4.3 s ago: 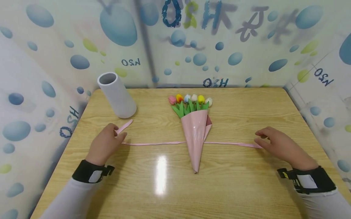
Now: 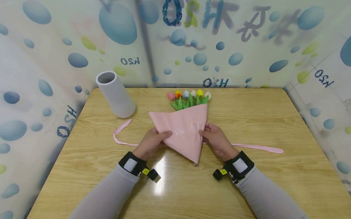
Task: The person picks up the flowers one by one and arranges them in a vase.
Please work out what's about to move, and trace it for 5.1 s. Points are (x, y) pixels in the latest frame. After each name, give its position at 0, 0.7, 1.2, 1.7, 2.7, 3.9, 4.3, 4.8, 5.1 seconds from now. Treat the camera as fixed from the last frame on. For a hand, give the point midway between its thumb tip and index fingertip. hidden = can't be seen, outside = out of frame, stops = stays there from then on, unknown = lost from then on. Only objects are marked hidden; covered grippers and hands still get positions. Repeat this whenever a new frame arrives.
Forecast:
pink wrapping paper: (185, 130) (182, 128) (186, 131) (199, 136) (198, 139) (197, 140) (197, 140) (198, 140) (198, 143)
cream white tulip: (193, 101) (194, 109) stops
bunch of multicolored tulips: (192, 102) (196, 109) stops
left hand: (168, 131) (168, 126) (193, 144) (206, 164) (200, 164) (174, 148) (174, 146) (166, 132) (167, 143)
right hand: (197, 128) (201, 125) (207, 123) unknown

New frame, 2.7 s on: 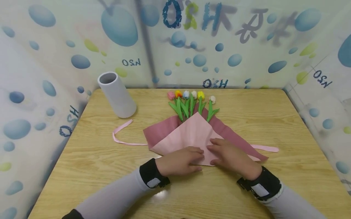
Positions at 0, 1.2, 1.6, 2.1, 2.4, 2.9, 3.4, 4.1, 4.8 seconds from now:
pink wrapping paper: (197, 138) (197, 140) (196, 140) (197, 140) (197, 143) (198, 146) (199, 157) (201, 150) (203, 145)
left hand: (199, 163) (174, 148) (174, 146) (166, 131) (167, 143) (164, 149) (167, 148) (172, 137) (176, 131)
right hand: (207, 155) (209, 150) (211, 143) (219, 130) (223, 138) (229, 149) (226, 150) (227, 138) (228, 132)

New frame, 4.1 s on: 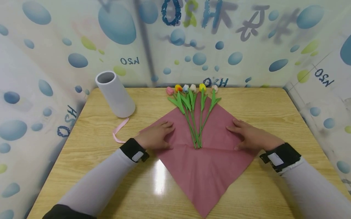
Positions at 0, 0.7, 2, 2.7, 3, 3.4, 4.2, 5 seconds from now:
pink wrapping paper: (201, 150) (203, 145) (205, 144) stops
left hand: (171, 137) (175, 131) (176, 129) (173, 125) (148, 97) (109, 87) (111, 92) (115, 95)
right hand: (227, 138) (229, 132) (203, 133) stops

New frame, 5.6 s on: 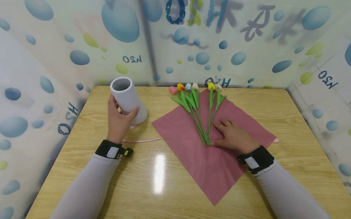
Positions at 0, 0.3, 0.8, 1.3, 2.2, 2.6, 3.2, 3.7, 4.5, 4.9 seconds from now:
pink wrapping paper: (213, 144) (216, 144) (220, 145) (225, 147) (231, 147) stops
white ceramic vase: (129, 102) (135, 105) (143, 108) (151, 109) (156, 113) (155, 113) (156, 113) hidden hidden (156, 113)
pink tulip: (187, 107) (188, 107) (190, 108) (192, 109) stops
bunch of multicolored tulips: (202, 106) (204, 106) (206, 107) (208, 107) stops
left hand: (125, 99) (131, 103) (139, 106) (147, 108) (152, 112) stops
right hand: (210, 133) (212, 134) (217, 134) (220, 136) (226, 136) (226, 136) (225, 128) (205, 117) (198, 119) (198, 118)

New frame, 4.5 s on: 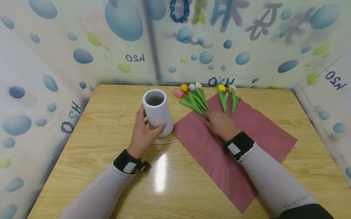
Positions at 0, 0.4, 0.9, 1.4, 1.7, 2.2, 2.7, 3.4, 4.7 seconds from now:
pink tulip: (197, 109) (197, 109) (197, 109) (197, 105) (199, 101) (207, 97) (219, 94) (221, 82) (198, 54)
right hand: (201, 119) (201, 118) (201, 117) (201, 115) (204, 112) (206, 112) (211, 109) (212, 95) (184, 65)

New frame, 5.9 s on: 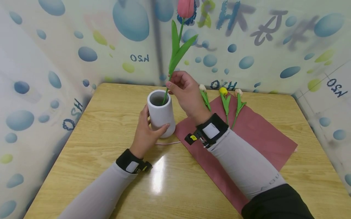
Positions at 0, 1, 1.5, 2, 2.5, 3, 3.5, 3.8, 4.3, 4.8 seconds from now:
pink tulip: (175, 60) (178, 82) (169, 90) stops
right hand: (165, 81) (159, 92) (157, 94) (185, 94) (208, 96) (208, 105) (207, 112) (208, 114) (209, 113) (209, 107)

